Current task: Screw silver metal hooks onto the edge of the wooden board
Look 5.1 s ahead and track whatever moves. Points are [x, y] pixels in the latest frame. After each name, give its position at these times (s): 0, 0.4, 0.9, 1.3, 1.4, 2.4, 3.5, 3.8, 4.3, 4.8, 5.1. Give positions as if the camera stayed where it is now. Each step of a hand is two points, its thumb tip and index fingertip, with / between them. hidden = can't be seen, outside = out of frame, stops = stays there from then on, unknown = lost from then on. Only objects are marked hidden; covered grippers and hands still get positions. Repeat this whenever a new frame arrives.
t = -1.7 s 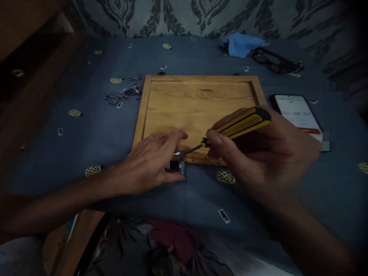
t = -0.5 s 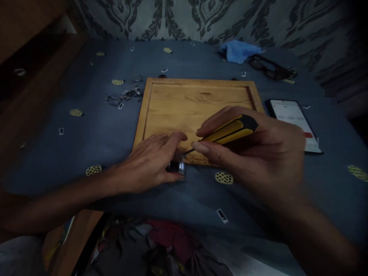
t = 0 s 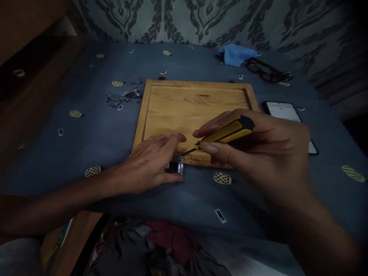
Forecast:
yellow and black screwdriver: [221, 134] [215, 130] [215, 133] [216, 129] [216, 131] [215, 134] [227, 132] [227, 134] [219, 137] [215, 136] [213, 135]
right hand: [189, 146]/[202, 143] [199, 138]/[196, 123] [199, 142]/[198, 131] [200, 140]/[197, 120] [199, 140]/[197, 129] [201, 145]/[199, 132] [200, 131]/[213, 139] [198, 136]/[211, 137] [203, 143]/[198, 130] [195, 151]/[195, 130] [181, 147]/[200, 146]

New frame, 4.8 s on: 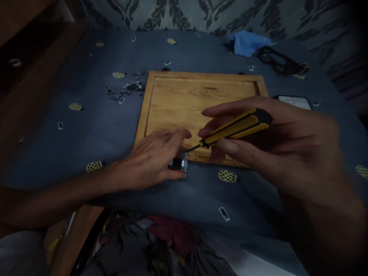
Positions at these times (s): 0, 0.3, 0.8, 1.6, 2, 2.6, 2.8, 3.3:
yellow and black screwdriver: [230, 130] [226, 130] [230, 130] [229, 128] [281, 116] [241, 129] [238, 129] [232, 131]
right hand: [204, 147]/[206, 124] [188, 143]/[209, 142] [206, 145]/[209, 129] [192, 141]/[209, 145] [247, 113]/[241, 122] [209, 129]/[219, 143] [203, 135]/[213, 140] [205, 138]/[211, 135]

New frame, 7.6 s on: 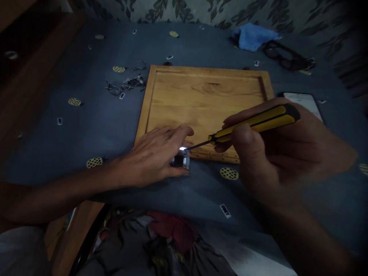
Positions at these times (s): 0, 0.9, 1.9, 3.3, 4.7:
yellow and black screwdriver: [247, 126] [234, 130] [251, 131] [234, 128] [256, 126]
right hand: [220, 132]/[224, 125] [204, 136]/[213, 138] [220, 138]/[222, 122] [212, 138]/[208, 145] [228, 131]/[229, 125]

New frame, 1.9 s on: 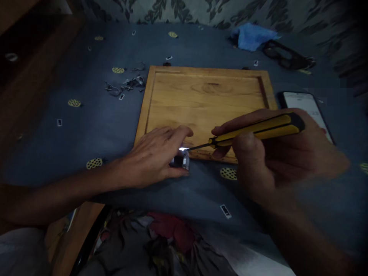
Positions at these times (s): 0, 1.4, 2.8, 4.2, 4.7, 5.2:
yellow and black screwdriver: [250, 132] [234, 128] [256, 127] [247, 133] [200, 151] [193, 154]
right hand: [220, 138]/[221, 123] [211, 138]/[207, 146] [228, 131]/[229, 125] [222, 137]/[216, 140] unknown

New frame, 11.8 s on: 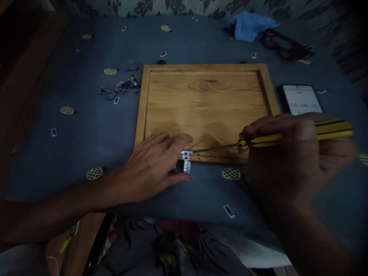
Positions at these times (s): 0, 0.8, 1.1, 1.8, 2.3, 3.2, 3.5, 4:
yellow and black screwdriver: [273, 139] [272, 132] [274, 132] [248, 123] [241, 119] [234, 120] [231, 121] [225, 127]
left hand: [186, 176]/[190, 147] [186, 175]/[188, 151] [187, 175]/[189, 150] [116, 92]/[116, 88] [124, 98]/[119, 89] [123, 100]/[129, 103] [125, 107]/[128, 110] [135, 108]/[134, 111]
right hand: [285, 120]/[259, 135] [294, 109]/[271, 134] [287, 108]/[259, 126] [263, 101]/[239, 119] [246, 110]/[245, 107] [237, 118]/[246, 102] [234, 118]/[243, 104] [230, 123]/[228, 121]

